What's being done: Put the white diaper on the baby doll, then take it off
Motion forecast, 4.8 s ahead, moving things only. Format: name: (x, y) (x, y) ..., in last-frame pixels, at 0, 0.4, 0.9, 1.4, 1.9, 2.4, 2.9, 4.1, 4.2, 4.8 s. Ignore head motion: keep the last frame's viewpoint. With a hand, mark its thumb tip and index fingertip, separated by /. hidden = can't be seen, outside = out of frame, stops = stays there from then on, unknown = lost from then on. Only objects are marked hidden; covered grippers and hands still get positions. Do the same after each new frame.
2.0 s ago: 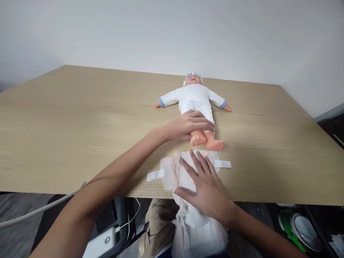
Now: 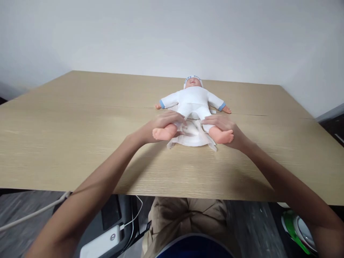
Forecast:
white diaper: (192, 129) (192, 129) (192, 129) (192, 126) (193, 109) (192, 116) (192, 118) (192, 122) stops
left hand: (182, 134)/(186, 129) (169, 140)/(183, 138) (180, 149)/(183, 140) (178, 121)/(181, 121) (185, 93)/(181, 99) (186, 96)/(178, 106) (186, 98)/(177, 109) (208, 115)/(206, 108) (207, 113)/(205, 107) (209, 117)/(206, 108)
right hand: (215, 129)/(204, 128) (215, 138)/(206, 138) (217, 144)/(202, 137) (207, 125)/(202, 124) (200, 98)/(202, 102) (201, 101)/(200, 109) (211, 111)/(214, 110) (211, 119)/(214, 119) (211, 120)/(214, 119) (211, 120)/(217, 123)

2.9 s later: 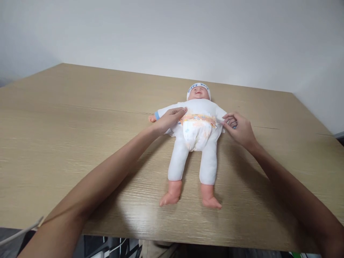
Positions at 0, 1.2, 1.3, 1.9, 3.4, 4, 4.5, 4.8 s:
left hand: (191, 108)/(180, 120) (217, 129)/(214, 120) (216, 127)/(213, 118) (217, 130)/(214, 119) (179, 124)/(179, 117) (167, 129)/(163, 130) (172, 120)/(168, 129) (179, 118)/(174, 127)
right hand: (220, 124)/(222, 121) (218, 130)/(221, 130) (217, 131)/(221, 130) (218, 132)/(224, 136) (222, 133)/(212, 122) (183, 113)/(178, 110) unknown

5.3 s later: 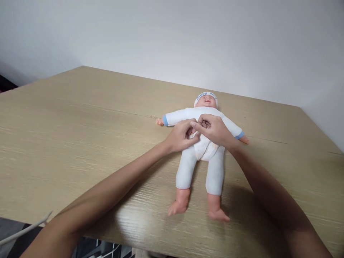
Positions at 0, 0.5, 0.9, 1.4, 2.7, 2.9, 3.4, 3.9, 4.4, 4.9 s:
left hand: (200, 134)/(191, 134) (191, 126)/(189, 124) (192, 134)/(191, 131) (198, 161)/(186, 159) (196, 155)/(189, 147) (198, 156)/(194, 150) (192, 155)/(188, 148) (195, 148)/(195, 148) (193, 149)/(190, 151) (188, 153)/(183, 137)
right hand: (192, 123)/(202, 130) (201, 126)/(207, 128) (212, 130)/(208, 127) (210, 165)/(212, 166) (211, 157)/(215, 160) (208, 159)/(212, 161) (208, 158)/(214, 163) (209, 157)/(208, 157) (212, 159)/(214, 162) (222, 168)/(225, 153)

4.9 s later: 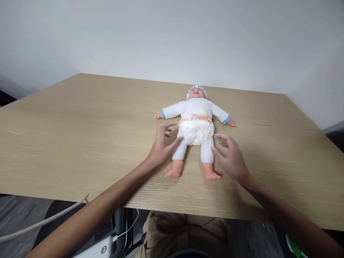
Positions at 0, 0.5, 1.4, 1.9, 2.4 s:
baby doll in white outfit: (196, 120) (196, 120) (207, 147) outside outside
white diaper: (196, 130) (196, 130) (213, 158) outside outside
left hand: (181, 137)/(177, 125) (174, 121)/(169, 110) (178, 154)/(176, 145) unknown
right hand: (211, 146)/(213, 134) (218, 123)/(222, 112) (220, 137)/(219, 127) outside outside

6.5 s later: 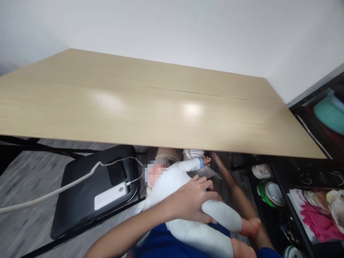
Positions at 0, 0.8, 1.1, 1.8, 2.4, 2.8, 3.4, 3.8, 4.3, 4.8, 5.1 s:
baby doll in white outfit: (183, 201) (182, 200) (180, 211) (195, 135) (191, 104) (191, 90) (191, 89) (192, 86) stops
white diaper: hidden (193, 155) (193, 155) (193, 155) (193, 155) (193, 155) (193, 155) (193, 155) (193, 155) (197, 168) (210, 205)
left hand: (217, 224)/(222, 202) (152, 203)/(150, 197) (148, 214)/(139, 200) (175, 124)/(172, 111) (175, 98)/(168, 95) (176, 87)/(169, 82) (171, 88)/(167, 83) (162, 89)/(158, 83) (188, 168)/(187, 168) unknown

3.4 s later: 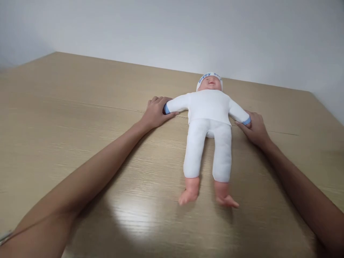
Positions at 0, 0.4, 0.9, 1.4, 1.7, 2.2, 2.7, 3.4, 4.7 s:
baby doll in white outfit: (210, 118) (214, 120) (214, 120) (214, 120) (214, 120) (214, 120) (214, 120) (214, 120) (213, 111)
white diaper: outside outside outside outside hidden hidden hidden outside (201, 208)
left hand: (179, 113)/(173, 102) (164, 118)/(160, 107) outside unknown
right hand: (235, 121)/(238, 113) (244, 133)/(249, 118) outside outside unknown

